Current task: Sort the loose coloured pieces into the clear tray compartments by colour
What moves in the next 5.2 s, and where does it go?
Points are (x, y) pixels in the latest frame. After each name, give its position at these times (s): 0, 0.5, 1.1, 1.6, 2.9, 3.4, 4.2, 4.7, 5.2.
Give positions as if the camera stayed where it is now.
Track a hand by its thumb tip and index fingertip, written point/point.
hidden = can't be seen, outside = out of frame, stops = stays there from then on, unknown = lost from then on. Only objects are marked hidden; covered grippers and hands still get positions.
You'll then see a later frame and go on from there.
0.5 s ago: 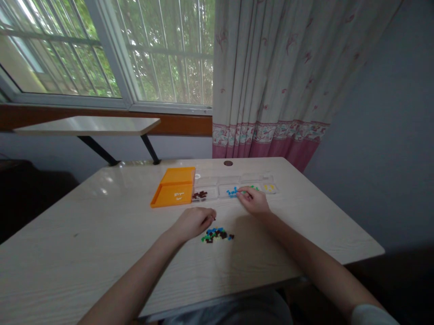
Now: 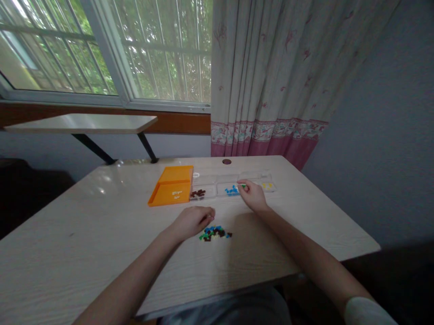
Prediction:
small brown piece: (214, 218) (218, 210) (220, 209) (217, 206) (199, 192) hidden hidden hidden hidden
small brown piece: (230, 235) (230, 235) (230, 235) (230, 235) (230, 235) (229, 230) (222, 215) (221, 211) (221, 209)
left hand: (211, 218)/(212, 221) (217, 210)/(218, 213) (218, 211)/(218, 211) (214, 208)/(214, 208) (197, 195)/(197, 194) (192, 193)/(190, 193) (219, 218)/(219, 218) (218, 214)/(220, 213) (218, 212)/(218, 210)
right hand: (240, 186)/(238, 184) (221, 213)/(219, 210) (223, 212)/(221, 210) (226, 218)/(227, 217) (232, 235)/(228, 232) (232, 230)/(228, 229) (225, 216)/(224, 215) (224, 213)/(222, 212) (224, 210)/(224, 208)

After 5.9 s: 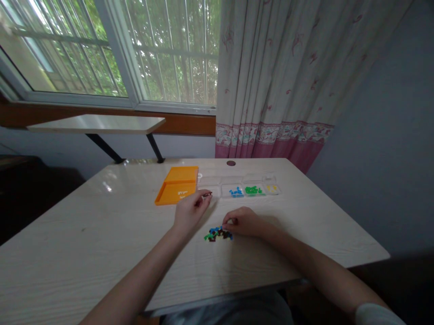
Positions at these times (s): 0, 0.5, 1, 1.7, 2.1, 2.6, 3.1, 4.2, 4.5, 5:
small blue piece: (223, 227) (223, 225) (223, 224) (223, 217) (224, 215) (226, 210) (238, 196) (241, 191) hidden hidden
small green piece: hidden hidden hidden hidden hidden hidden hidden (217, 218) (217, 217) (223, 209)
left hand: (210, 198)/(209, 194) (209, 198)/(209, 194) (208, 197)/(207, 194) (213, 205)/(214, 206) (220, 218)/(223, 218) (222, 215)/(223, 214) (223, 219)/(232, 217) (215, 218)/(217, 220) (216, 218)/(216, 219) (222, 211)/(223, 211)
right hand: (225, 227)/(225, 226) (226, 224)/(225, 223) (227, 223)/(225, 223) (228, 218)/(227, 217) (227, 216)/(227, 216) (229, 212)/(229, 211) (239, 198)/(238, 196) (244, 193)/(244, 192) (244, 190)/(244, 188) (227, 214)/(226, 210)

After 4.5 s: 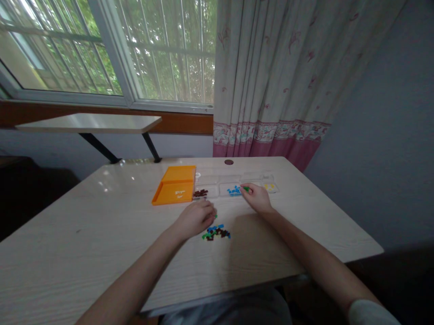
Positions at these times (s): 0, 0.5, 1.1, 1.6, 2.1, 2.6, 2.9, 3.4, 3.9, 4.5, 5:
small green piece: (215, 217) (221, 209) (223, 211) (233, 198) (235, 197) (238, 196) (239, 194) hidden hidden hidden hidden
small blue piece: hidden hidden hidden hidden (219, 224) (216, 221) (215, 218) (215, 219) (218, 215) (221, 213) (222, 213)
left hand: (214, 217)/(214, 218) (220, 210)/(220, 210) (221, 212)/(222, 212) (222, 223)/(222, 225) (220, 219)/(219, 223) (216, 220)/(216, 220) (215, 221)/(217, 219) (212, 220)/(212, 220) (213, 217)/(217, 216) (217, 215)/(219, 214) (218, 215)/(219, 214)
right hand: (242, 189)/(242, 187) (225, 213)/(224, 209) (225, 213)/(224, 210) (234, 200)/(234, 197) (237, 198)/(235, 195) (240, 197)/(237, 193) (240, 196)/(238, 192) (255, 185)/(254, 182) (227, 216)/(224, 211) stops

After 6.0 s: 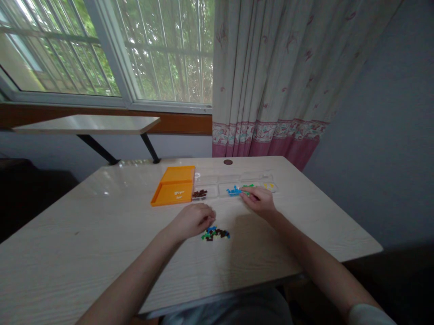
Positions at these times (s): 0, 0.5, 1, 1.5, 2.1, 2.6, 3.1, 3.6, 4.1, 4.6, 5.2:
small yellow piece: hidden hidden hidden hidden hidden (221, 216) (222, 210) (223, 210) (223, 210) (231, 199) (241, 192)
left hand: (212, 219)/(213, 222) (213, 222)/(213, 225) (213, 222)/(213, 225) (214, 225)/(217, 228) (216, 225)/(219, 228) (218, 218)/(218, 222) (223, 212)/(221, 210) (224, 212)/(222, 213) (223, 212)/(223, 214) (218, 219)/(219, 222) (211, 218)/(210, 222)
right hand: (241, 195)/(239, 191) (245, 192)/(243, 188) (239, 190)/(239, 188) (232, 208)/(229, 207) (230, 219)/(225, 219) (229, 218)/(224, 217) (225, 213)/(223, 211) (226, 212)/(224, 211) (226, 212)/(224, 211) (232, 202)/(231, 201) (241, 196)/(240, 195)

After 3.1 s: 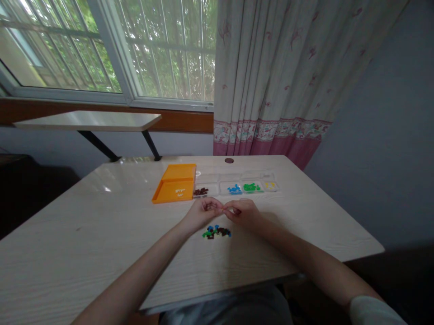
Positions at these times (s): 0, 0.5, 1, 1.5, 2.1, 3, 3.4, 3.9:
small yellow piece: (223, 209) (224, 208) (224, 208) (232, 197) (242, 191) (269, 180) hidden hidden
left hand: (224, 211)/(222, 208) (225, 210)/(223, 211) (224, 210)/(224, 212) (219, 217)/(219, 220) (212, 216)/(211, 220) (211, 217)/(210, 221) (210, 219)/(207, 223) (205, 248)/(201, 231)
right hand: (226, 211)/(224, 209) (227, 211)/(225, 209) (227, 210)/(225, 209) (234, 201)/(232, 200) (242, 194)/(241, 194) (270, 183)/(269, 182) (273, 181)/(272, 181) (228, 245)/(220, 224)

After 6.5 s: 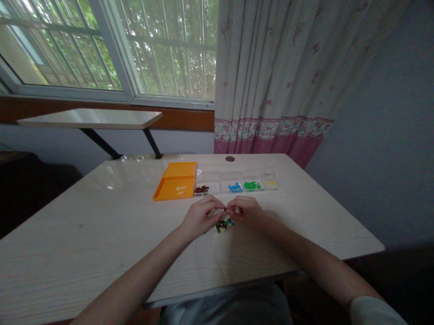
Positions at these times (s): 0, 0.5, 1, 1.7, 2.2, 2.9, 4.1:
small brown piece: (225, 209) (212, 195) (207, 188) hidden hidden hidden hidden
small brown piece: hidden hidden (231, 219) (230, 211) (224, 207) (219, 202) (203, 188)
left hand: (223, 212)/(225, 209) (212, 199)/(212, 196) (204, 194)/(204, 190) (199, 189)/(200, 187) (221, 212)/(225, 209) (217, 206)/(219, 204) (201, 190)/(201, 189)
right hand: (229, 211)/(228, 211) (235, 217)/(229, 217) (235, 218)/(230, 218) (234, 212)/(231, 211) (226, 208)/(227, 213) (227, 212)/(227, 213) (236, 223)/(233, 223)

